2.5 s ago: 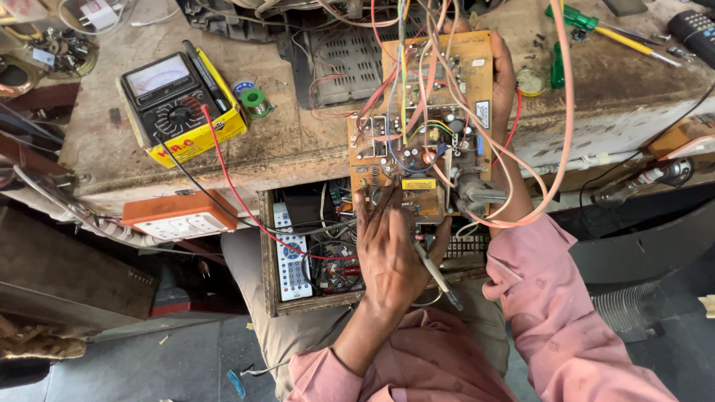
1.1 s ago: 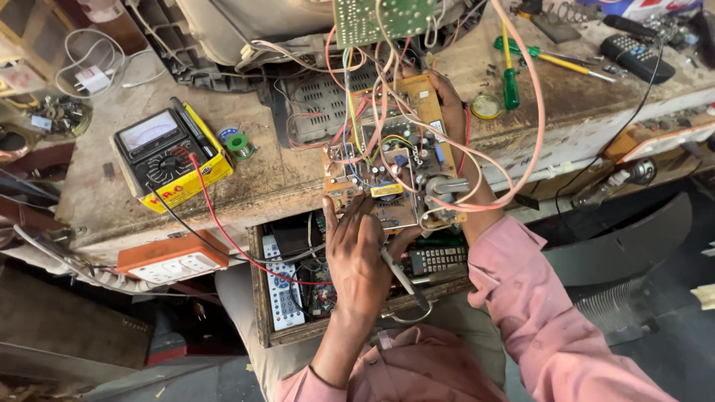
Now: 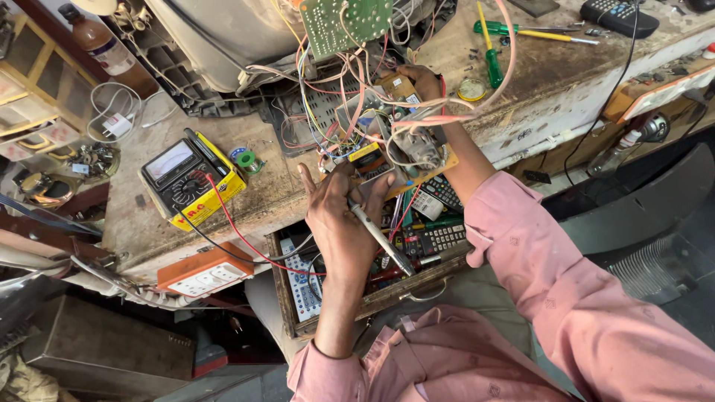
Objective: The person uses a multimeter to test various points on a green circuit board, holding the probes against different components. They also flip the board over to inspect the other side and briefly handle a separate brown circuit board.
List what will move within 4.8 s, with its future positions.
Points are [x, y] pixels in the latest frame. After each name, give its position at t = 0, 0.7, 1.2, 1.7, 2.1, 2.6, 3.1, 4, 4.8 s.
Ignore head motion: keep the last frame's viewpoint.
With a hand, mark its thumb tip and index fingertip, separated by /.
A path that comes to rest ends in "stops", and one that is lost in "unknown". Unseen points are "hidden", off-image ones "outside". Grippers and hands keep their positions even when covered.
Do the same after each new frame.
large circuit board, brown top and green underside: [385, 140] [383, 133] [381, 134] [384, 133] [385, 135] [388, 138] [393, 132] [387, 148] [385, 162]
grey multimeter probe with black lead: [380, 237] [387, 227] [387, 228] [390, 227] [373, 236] [383, 226] [398, 241] [393, 260] [317, 277]
left hand: [388, 178]/[356, 185] [397, 174]/[357, 179] [399, 175]/[357, 187] [390, 169]/[351, 197] [376, 170]/[354, 194] [386, 166]/[363, 179] [408, 190]/[370, 200] [395, 225]/[385, 225] [360, 220]/[314, 226]
right hand: [401, 65]/[386, 72] [397, 64]/[380, 73] [396, 63]/[380, 71] [399, 67]/[383, 68] [398, 68]/[381, 72] [401, 66]/[386, 72] [407, 67]/[391, 72] [416, 63]/[411, 61] [509, 82]/[513, 91]

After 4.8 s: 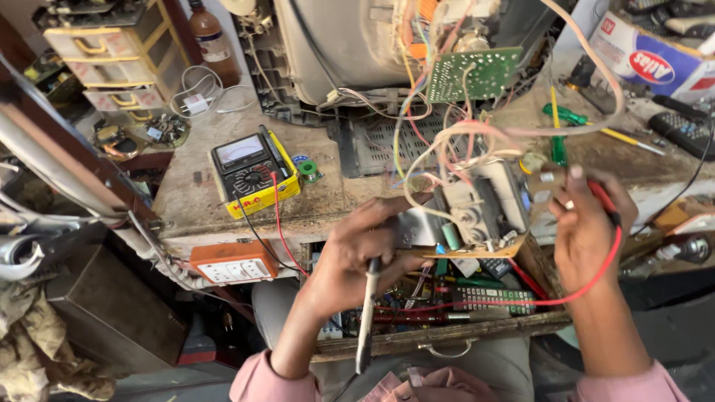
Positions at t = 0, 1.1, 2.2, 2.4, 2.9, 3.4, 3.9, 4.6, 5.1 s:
large circuit board, brown top and green underside: [464, 221] [465, 236] [438, 189] [435, 196] [444, 223] [436, 210] [413, 204] [442, 230] [454, 241]
grey multimeter probe with black lead: [368, 313] [340, 198] [346, 136] [343, 129] [338, 205] [314, 222] [262, 263] [277, 250] [275, 249]
red multimeter probe: [601, 199] [560, 342] [555, 291] [556, 308] [560, 309] [591, 264] [625, 251] [670, 280] [709, 304]
left hand: [423, 269]/[376, 261] [410, 207]/[370, 182] [419, 150]/[385, 143] [417, 148]/[380, 143] [412, 216]/[367, 191] [382, 207]/[341, 199] [324, 240]/[298, 239] [325, 239]/[324, 169] [328, 236]/[317, 225]
right hand: [576, 177]/[577, 185] [542, 302]/[548, 291] [543, 267]/[548, 259] [542, 283]/[547, 271] [543, 282]/[548, 274] [572, 236]/[573, 237] [601, 221]/[593, 214] [621, 282]/[620, 258] [618, 297]/[620, 276]

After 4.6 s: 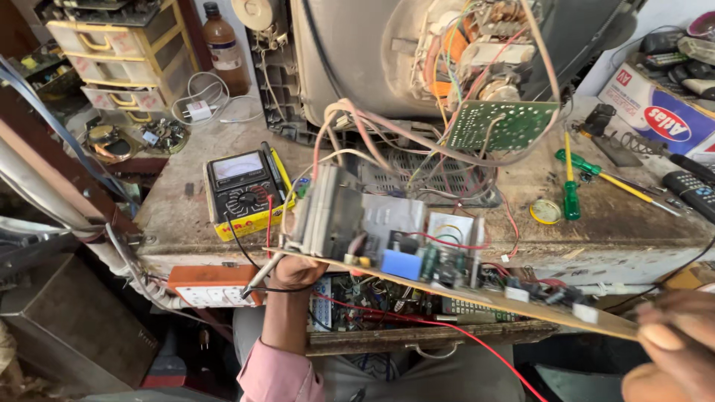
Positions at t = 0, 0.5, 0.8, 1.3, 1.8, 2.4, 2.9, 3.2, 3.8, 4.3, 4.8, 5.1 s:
large circuit board, brown top and green underside: [441, 274] [452, 288] [447, 295] [387, 225] [428, 187] [434, 196] stops
grey multimeter probe with black lead: [263, 274] [260, 274] [265, 287] [243, 275] [288, 218] [268, 259] [343, 333] [364, 285] [319, 221] stops
red multimeter probe: [675, 346] [714, 376] [674, 377] [542, 242] [562, 174] [573, 285] [421, 301] [443, 270] [436, 225] [417, 219] stops
left hand: [315, 265]/[321, 191] [319, 264]/[308, 250] [322, 275]/[305, 267] [293, 233]/[274, 244] [346, 185]/[321, 200] [300, 200]/[320, 205] [384, 283]/[384, 235] [395, 293]/[384, 250] [341, 210]/[341, 193] stops
right hand: [620, 339]/[621, 314] [618, 357]/[621, 335] [596, 347]/[606, 326] [525, 213]/[517, 208] [538, 155]/[532, 157] [555, 235]/[555, 204] [406, 296]/[402, 276] [417, 270]/[407, 252] [408, 211]/[421, 201] [402, 204]/[401, 195] stops

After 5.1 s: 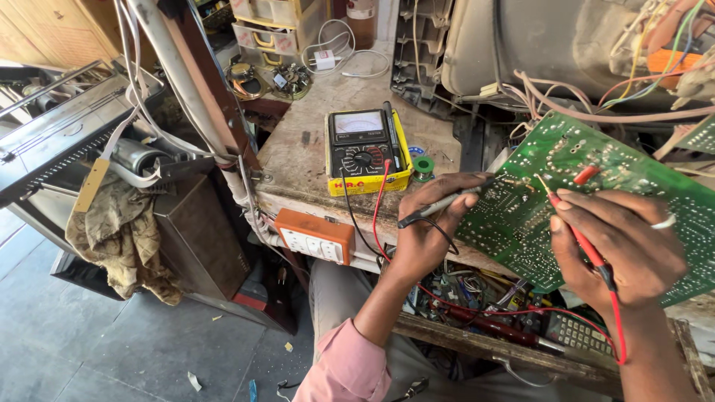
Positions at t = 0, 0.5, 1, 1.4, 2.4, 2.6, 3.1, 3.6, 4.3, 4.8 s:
grey multimeter probe with black lead: [445, 202] [442, 200] [432, 180] [432, 183] [440, 179] [440, 179] [439, 180] [438, 175] [437, 172] [451, 179]
left hand: [473, 196]/[480, 181] [472, 192]/[480, 177] [442, 165]/[483, 159] [453, 167]/[474, 176] [464, 171]/[487, 167] [465, 171]/[488, 168] [464, 171]/[485, 174] [460, 166]/[481, 175] [454, 166]/[483, 164] [483, 185]/[495, 163]

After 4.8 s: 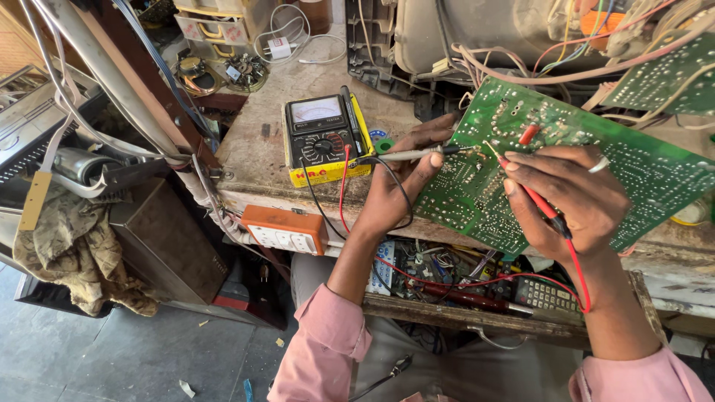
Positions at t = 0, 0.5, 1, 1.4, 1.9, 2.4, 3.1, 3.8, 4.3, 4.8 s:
grey multimeter probe with black lead: [409, 155] [368, 146] [372, 146] [384, 148] [400, 158] [400, 157] [393, 168] [392, 164] [393, 167] [386, 162]
red multimeter probe: [533, 195] [534, 194] [528, 190] [527, 189] [524, 190] [523, 190] [523, 189] [522, 188] [543, 213] [509, 216]
left hand: [439, 158]/[450, 135] [370, 133]/[412, 132] [384, 134]/[402, 128] [416, 140]/[424, 121] [442, 156]/[441, 130] [442, 155]/[438, 127] [429, 164]/[428, 147] [429, 160]/[431, 142] [427, 165]/[430, 146] [416, 155]/[419, 139]
right hand: [512, 174]/[511, 166] [511, 172]/[510, 163] [506, 170]/[505, 160] [504, 169]/[503, 159] [505, 170]/[501, 160] [502, 170]/[501, 159] [503, 170]/[501, 158] [498, 170]/[497, 159] [518, 194]/[525, 186] [488, 198]/[490, 190]

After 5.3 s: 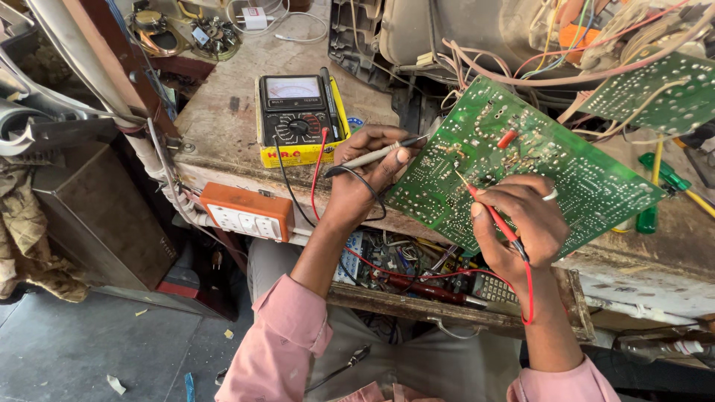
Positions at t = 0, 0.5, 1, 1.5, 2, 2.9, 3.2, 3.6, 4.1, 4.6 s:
grey multimeter probe with black lead: [372, 156] [371, 169] [375, 168] [375, 168] [369, 168] [356, 299] [360, 288] [357, 282] [367, 190] [381, 199]
red multimeter probe: [495, 218] [495, 214] [494, 213] [494, 211] [584, 260] [553, 323] [572, 323] [521, 307] [630, 273] [633, 267]
left hand: [406, 155]/[405, 139] [410, 166]/[405, 156] [415, 168]/[408, 157] [415, 167]/[410, 156] [409, 166]/[402, 155] [388, 266]/[390, 256] [385, 263]/[381, 239] [383, 256]/[381, 240] [394, 174]/[395, 148] [405, 176]/[412, 157]
right hand: [475, 199]/[482, 192] [476, 197]/[482, 190] [476, 197]/[482, 189] [475, 197]/[481, 189] [568, 236]/[577, 214] [545, 303]/[547, 285] [559, 311]/[568, 293] [507, 287]/[510, 274] [612, 246]/[604, 238] [612, 231]/[595, 238]

